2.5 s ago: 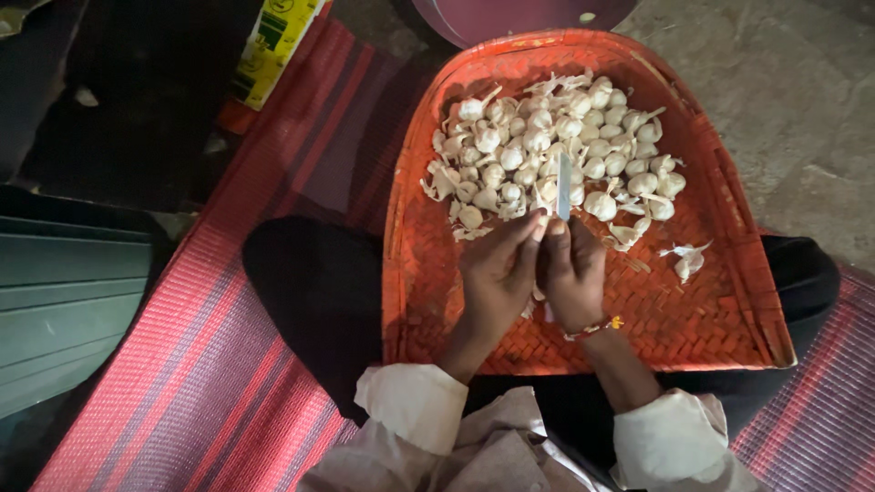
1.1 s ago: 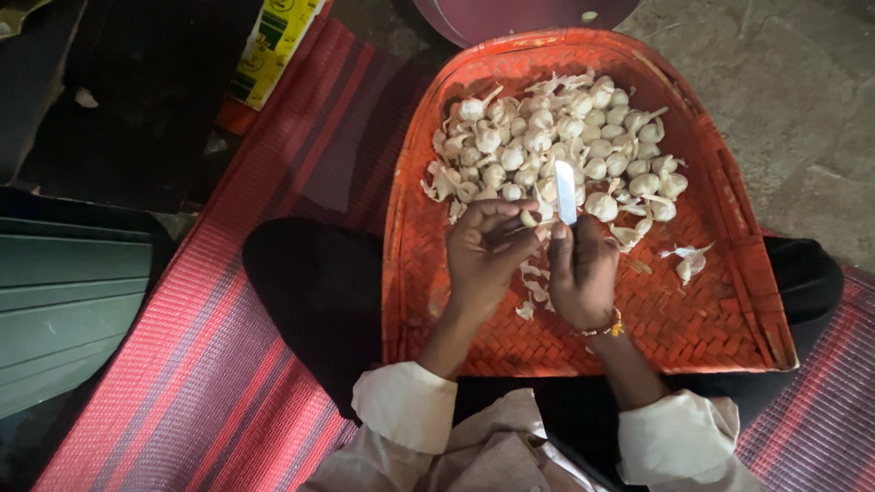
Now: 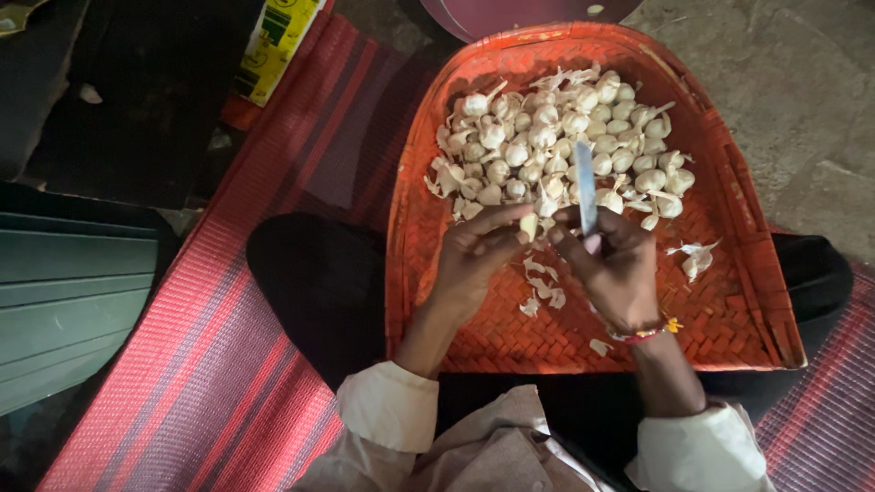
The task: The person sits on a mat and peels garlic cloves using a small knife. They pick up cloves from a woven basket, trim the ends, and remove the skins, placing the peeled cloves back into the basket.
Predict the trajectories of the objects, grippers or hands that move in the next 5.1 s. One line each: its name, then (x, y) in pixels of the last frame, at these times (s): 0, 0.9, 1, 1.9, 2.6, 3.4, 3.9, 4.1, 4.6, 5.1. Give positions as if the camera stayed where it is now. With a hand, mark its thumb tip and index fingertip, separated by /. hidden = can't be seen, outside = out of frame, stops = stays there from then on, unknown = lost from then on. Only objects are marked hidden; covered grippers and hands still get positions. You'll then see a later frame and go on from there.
small knife with pink handle: (589, 230) (576, 232) (575, 232) (580, 231) (589, 224) (565, 223) (583, 224) (586, 224) (569, 229) (557, 236)
left hand: (524, 238)/(527, 207) (530, 247)/(545, 218) (531, 245)/(548, 216) (521, 241)/(524, 225) (513, 226)/(511, 204) (521, 232)/(521, 213) (514, 229)/(523, 201) (512, 225)/(524, 202) (517, 226)/(523, 197) (526, 236)/(539, 217)
right hand: (562, 231)/(562, 218) (556, 233)/(561, 242) (554, 233)/(564, 244) (568, 236)/(566, 239) (566, 228)/(562, 219) (546, 223)/(556, 239) (560, 220)/(556, 232) (554, 233)/(566, 233) (561, 233)/(552, 235) (538, 245)/(556, 257)

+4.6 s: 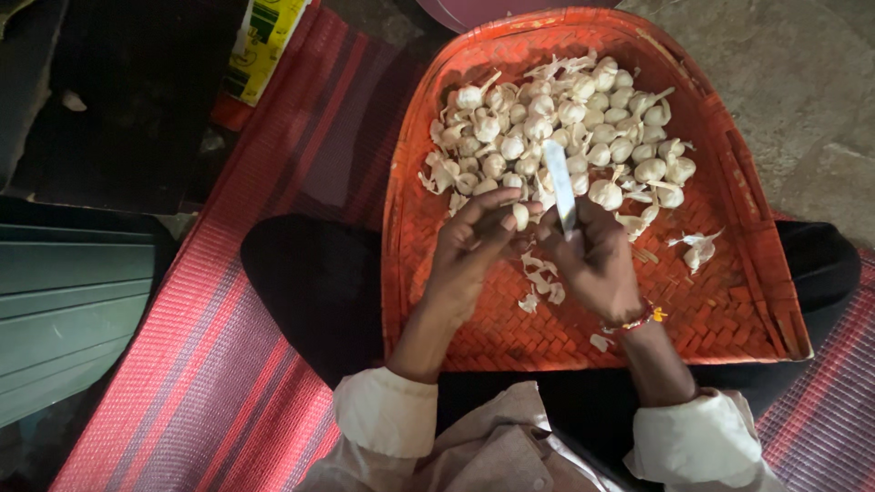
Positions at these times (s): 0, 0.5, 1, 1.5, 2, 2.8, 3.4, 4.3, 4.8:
small knife with pink handle: (567, 221) (556, 229) (555, 231) (556, 228) (553, 223) (587, 216) (557, 233) (562, 240) (563, 241)
garlic clove: (520, 216) (533, 224) (535, 232) (535, 235) (537, 227) (530, 217) (535, 239) (541, 242) (541, 244)
left hand: (513, 220)/(519, 190) (522, 230)/(536, 210) (521, 232)/(535, 225) (526, 234)/(538, 227) (526, 225)/(529, 210) (519, 228)/(522, 206) (523, 242)/(536, 229) (527, 244)/(542, 237) (529, 243)/(544, 237)
right hand: (559, 226)/(550, 228) (536, 239)/(555, 250) (537, 240)/(552, 255) (549, 232)/(543, 250) (549, 224)/(547, 250) (564, 216)/(567, 234) (542, 244)/(547, 255) (543, 251)/(568, 268) (544, 251)/(565, 268)

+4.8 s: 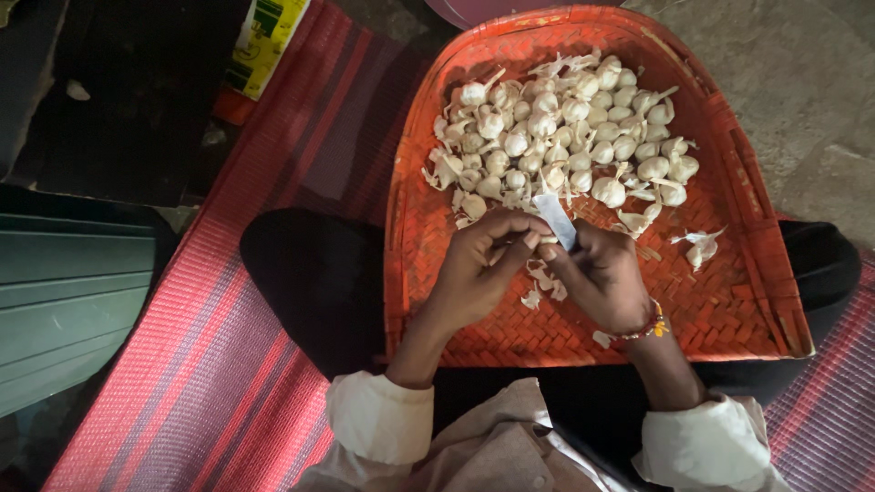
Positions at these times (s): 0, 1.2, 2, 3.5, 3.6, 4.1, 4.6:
small knife with pink handle: (567, 238) (565, 234) (558, 231) (572, 221) (574, 218) (564, 217) (618, 218)
garlic clove: (545, 241) (546, 243) (543, 244) (550, 223) (552, 225) (547, 221) (525, 196)
left hand: (533, 239)/(549, 234) (538, 242)/(548, 235) (531, 244)/(544, 237) (542, 235)/(548, 214) (547, 239)/(549, 217) (542, 234)/(545, 216) (520, 204)/(531, 173)
right hand: (547, 248)/(568, 265) (561, 244)/(557, 265) (556, 241)/(555, 263) (560, 232)/(555, 239) (570, 225)/(556, 245) (561, 225)/(555, 245) (620, 198)/(606, 216)

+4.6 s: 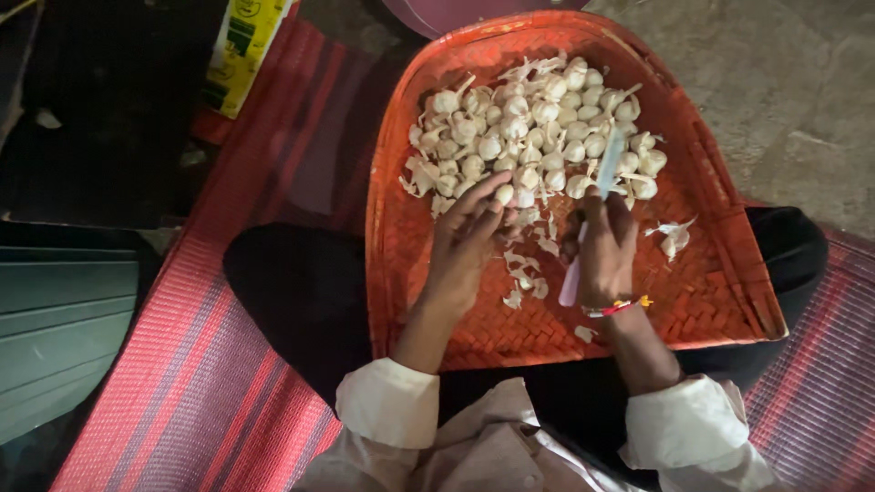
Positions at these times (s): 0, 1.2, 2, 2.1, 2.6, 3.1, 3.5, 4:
small knife with pink handle: (593, 213) (569, 209) (574, 211) (573, 210) (574, 211) (573, 210) (545, 211) (547, 211)
garlic clove: (503, 195) (534, 206) (501, 188) (503, 189) (506, 192) (506, 196) (519, 207) (520, 205)
left hand: (499, 203)/(508, 173) (534, 218)/(538, 195) (492, 200)/(499, 175) (497, 204)/(502, 179) (502, 203)/(506, 181) (501, 206)/(504, 184) (516, 221)/(517, 197) (518, 219)/(514, 196)
right hand: (593, 193)/(582, 212) (573, 212)/(550, 219) (573, 206)/(562, 223) (573, 204)/(562, 225) (573, 206)/(560, 224) (568, 208)/(556, 225) (543, 216)/(532, 232) (544, 215)/(536, 235)

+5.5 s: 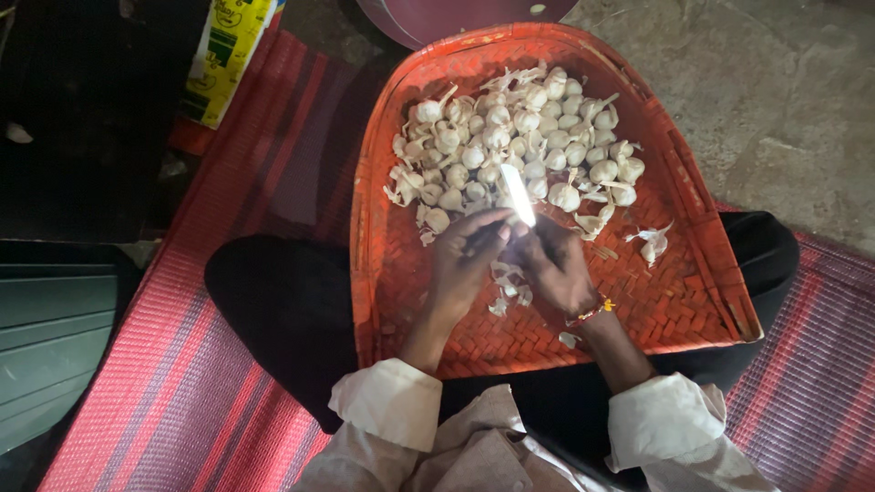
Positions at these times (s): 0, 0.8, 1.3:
right hand: (524, 229)/(510, 232) (528, 224)/(516, 253) (534, 222)/(524, 259)

